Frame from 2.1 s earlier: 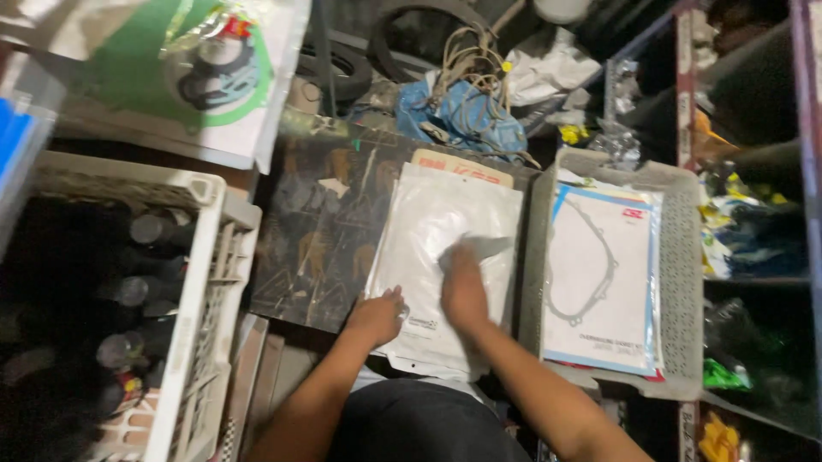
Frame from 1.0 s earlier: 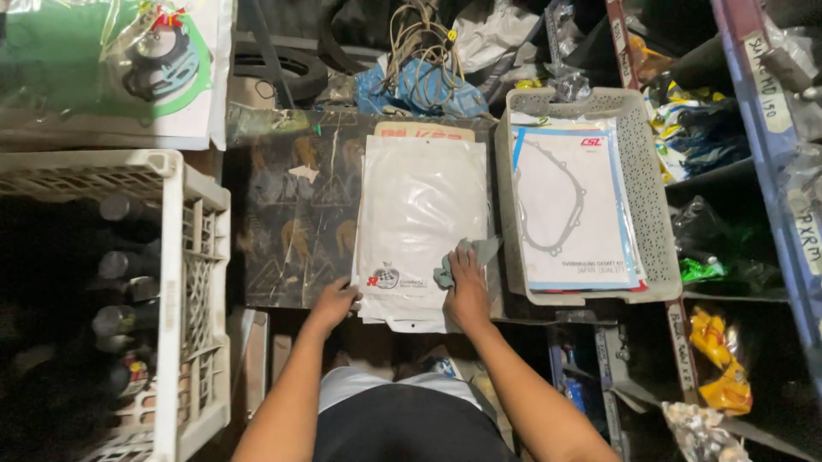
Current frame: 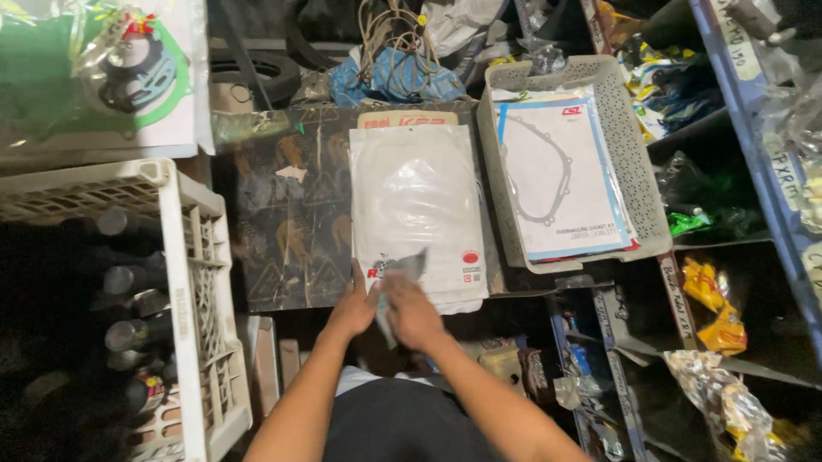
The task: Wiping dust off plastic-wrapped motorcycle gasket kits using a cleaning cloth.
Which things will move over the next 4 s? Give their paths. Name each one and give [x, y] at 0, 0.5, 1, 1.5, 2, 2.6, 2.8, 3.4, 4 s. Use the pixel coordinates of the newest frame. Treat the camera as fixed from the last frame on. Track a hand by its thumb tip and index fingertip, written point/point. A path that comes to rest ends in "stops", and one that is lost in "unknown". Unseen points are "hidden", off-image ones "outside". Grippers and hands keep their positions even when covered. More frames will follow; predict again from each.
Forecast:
grey-green cleaning cloth: [398, 282] [391, 286] [402, 283] [450, 230] [454, 241] [460, 249] [440, 204] [442, 215] [439, 223]
left hand: [376, 283]/[355, 266] [378, 283]/[360, 268] [379, 282]/[361, 270] [400, 294]/[391, 269] [435, 286]/[424, 258] [443, 286]/[414, 255] [439, 285]/[414, 251] [419, 265]/[404, 257] [407, 263]/[402, 251]
right hand: [391, 310]/[390, 288] [389, 326]/[379, 307] [402, 304]/[390, 285] [456, 240]/[460, 215] [451, 255]/[456, 231] [450, 268]/[453, 241] [440, 213]/[448, 193] [437, 221]/[450, 199] [427, 251]/[419, 227]

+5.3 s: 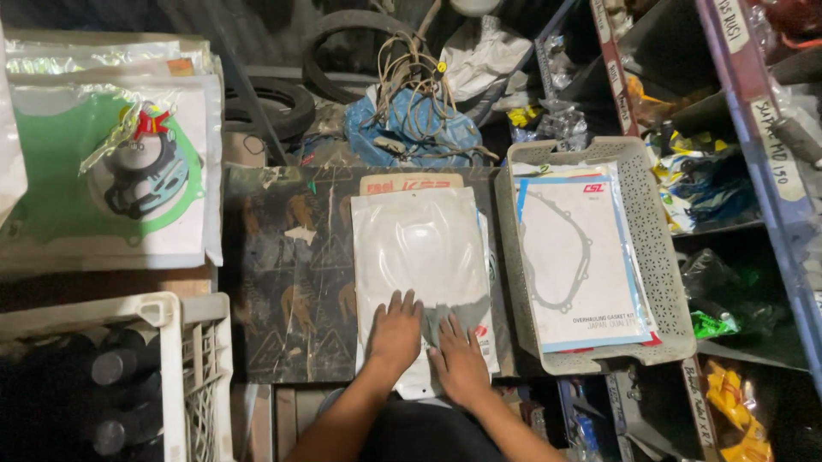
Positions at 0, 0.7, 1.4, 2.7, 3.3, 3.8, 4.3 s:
grey-green cleaning cloth: [452, 320] [420, 259] [397, 220] [468, 287] [461, 282] [457, 276] [456, 313]
green gasket kit in white-backed plastic packet: [421, 285] [421, 285] [422, 284] [418, 285] [424, 284] [472, 267] [449, 300]
left hand: [414, 334]/[416, 306] [426, 340]/[418, 298] [420, 343]/[414, 293] [430, 345]/[418, 298] [441, 319]/[419, 298] [479, 287]/[472, 292] [400, 316]/[381, 293]
right hand: [431, 349]/[436, 323] [415, 236]/[412, 213] [407, 234]/[400, 216] [474, 303]/[483, 275] [466, 299]/[472, 289] [454, 319]/[463, 314] [468, 324]/[466, 309]

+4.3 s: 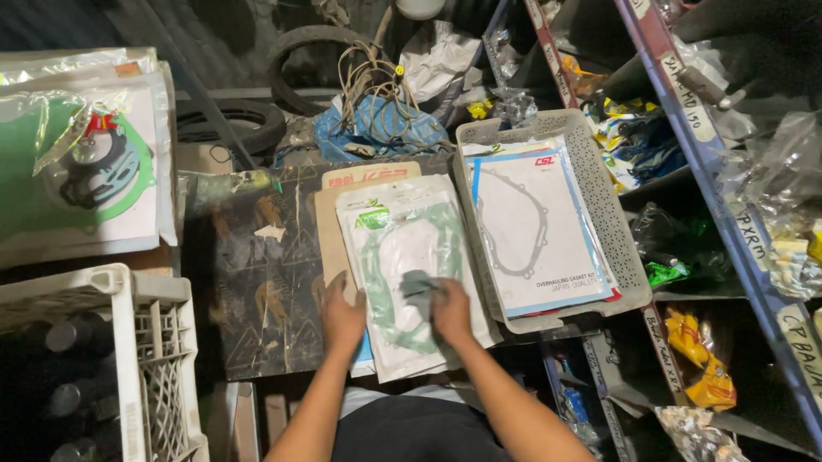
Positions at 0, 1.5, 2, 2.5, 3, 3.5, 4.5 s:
grey-green cleaning cloth: [420, 289] [424, 257] [427, 258] [429, 237] [428, 243] [435, 236] [364, 247]
left hand: [363, 294]/[346, 276] [376, 331]/[373, 298] stops
right hand: [433, 298]/[430, 284] [417, 284]/[423, 254] [433, 277]/[429, 270] [423, 264]/[420, 245] [426, 269]/[423, 245] [430, 268]/[427, 244] [372, 260]/[374, 252]

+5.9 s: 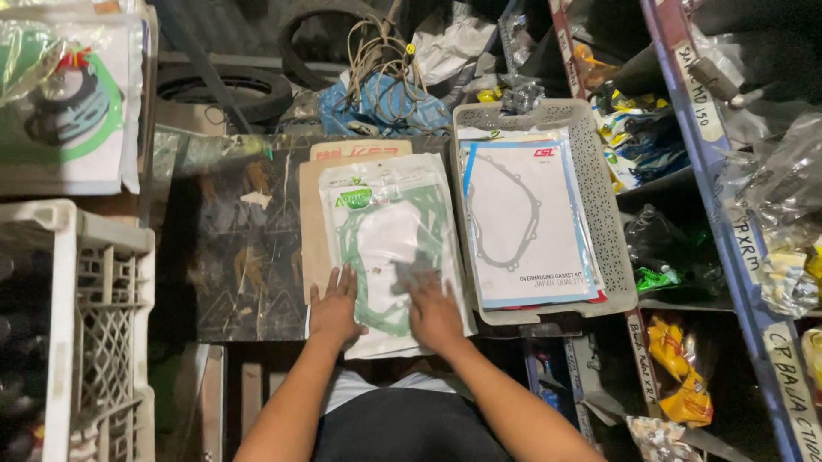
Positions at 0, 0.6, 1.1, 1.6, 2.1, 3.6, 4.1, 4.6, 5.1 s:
grey-green cleaning cloth: [415, 273] [428, 279] [387, 336] [404, 340] [426, 335] [444, 326] [431, 325] [433, 292] [385, 276]
green gasket kit in white-backed plastic packet: [392, 254] [396, 257] [390, 256] [383, 261] [383, 263] [386, 258] [378, 267] [368, 258] [375, 261]
left hand: [365, 333]/[353, 274] [350, 338]/[348, 339] [337, 340]/[340, 334] [339, 342]/[342, 337] [337, 342]/[339, 334] [339, 329]/[332, 320] [334, 342]/[325, 327] [358, 348]/[347, 312] [359, 334]/[359, 320]
right hand: [409, 310]/[403, 284] [419, 308]/[418, 279] [376, 367]/[374, 348] [382, 367]/[387, 339] [406, 365]/[411, 340] [420, 347]/[433, 326] [397, 343]/[418, 320] [399, 321]/[415, 293] [390, 319]/[380, 289]

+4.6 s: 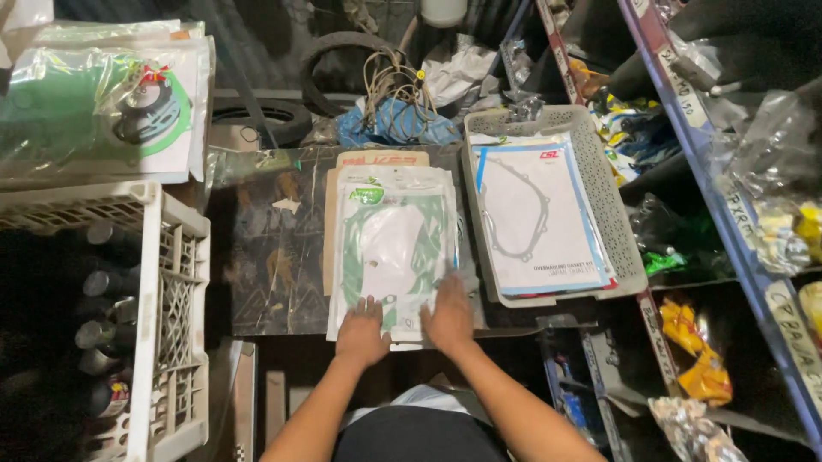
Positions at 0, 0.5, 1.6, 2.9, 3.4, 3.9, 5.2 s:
grey-green cleaning cloth: [456, 282] [412, 268] [390, 241] [391, 188] [421, 176] [406, 176] [407, 173]
left hand: [388, 336]/[377, 305] [389, 325]/[387, 314] [359, 258]/[348, 249] [374, 250]/[373, 234] [370, 253]/[364, 228] [367, 254]/[364, 234] [364, 258]/[362, 232]
right hand: [426, 309]/[440, 285] [417, 307]/[408, 280] [397, 263]/[387, 250] [385, 212]/[385, 190] [401, 194]/[410, 171] [389, 198]/[396, 176] [394, 190]/[411, 174]

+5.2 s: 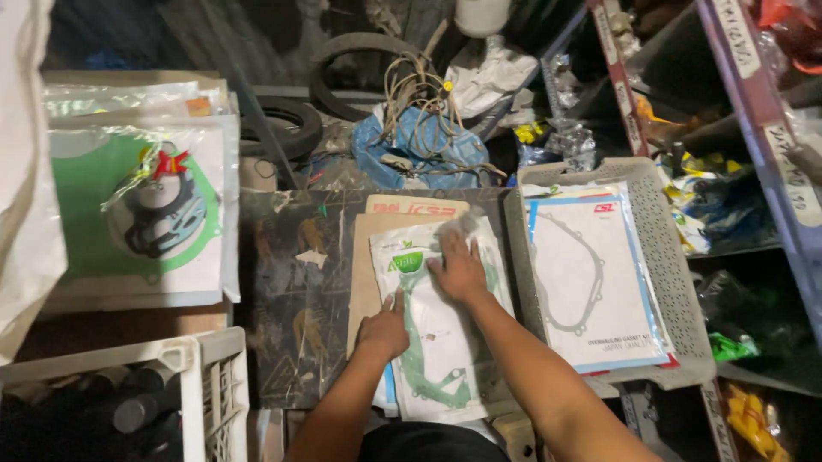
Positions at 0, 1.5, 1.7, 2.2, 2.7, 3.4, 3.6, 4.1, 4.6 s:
grey-green cleaning cloth: [453, 234] [494, 266] [438, 279] [475, 265] [392, 319] [390, 293] [392, 287] [437, 248] [460, 303]
left hand: [404, 334]/[398, 297] [399, 334]/[398, 297] [399, 335]/[400, 299] [373, 334]/[370, 324] [377, 349]/[380, 339] [373, 346]/[374, 344] [375, 346]/[373, 344] [376, 356]/[371, 353] [374, 357]/[369, 355]
right hand: [439, 254]/[456, 233] [460, 309]/[474, 282] [439, 328]/[439, 305] [453, 320]/[454, 291] [401, 358]/[390, 320] [406, 333]/[395, 307] [412, 327]/[394, 303] [428, 302]/[420, 278] [452, 332]/[453, 310]

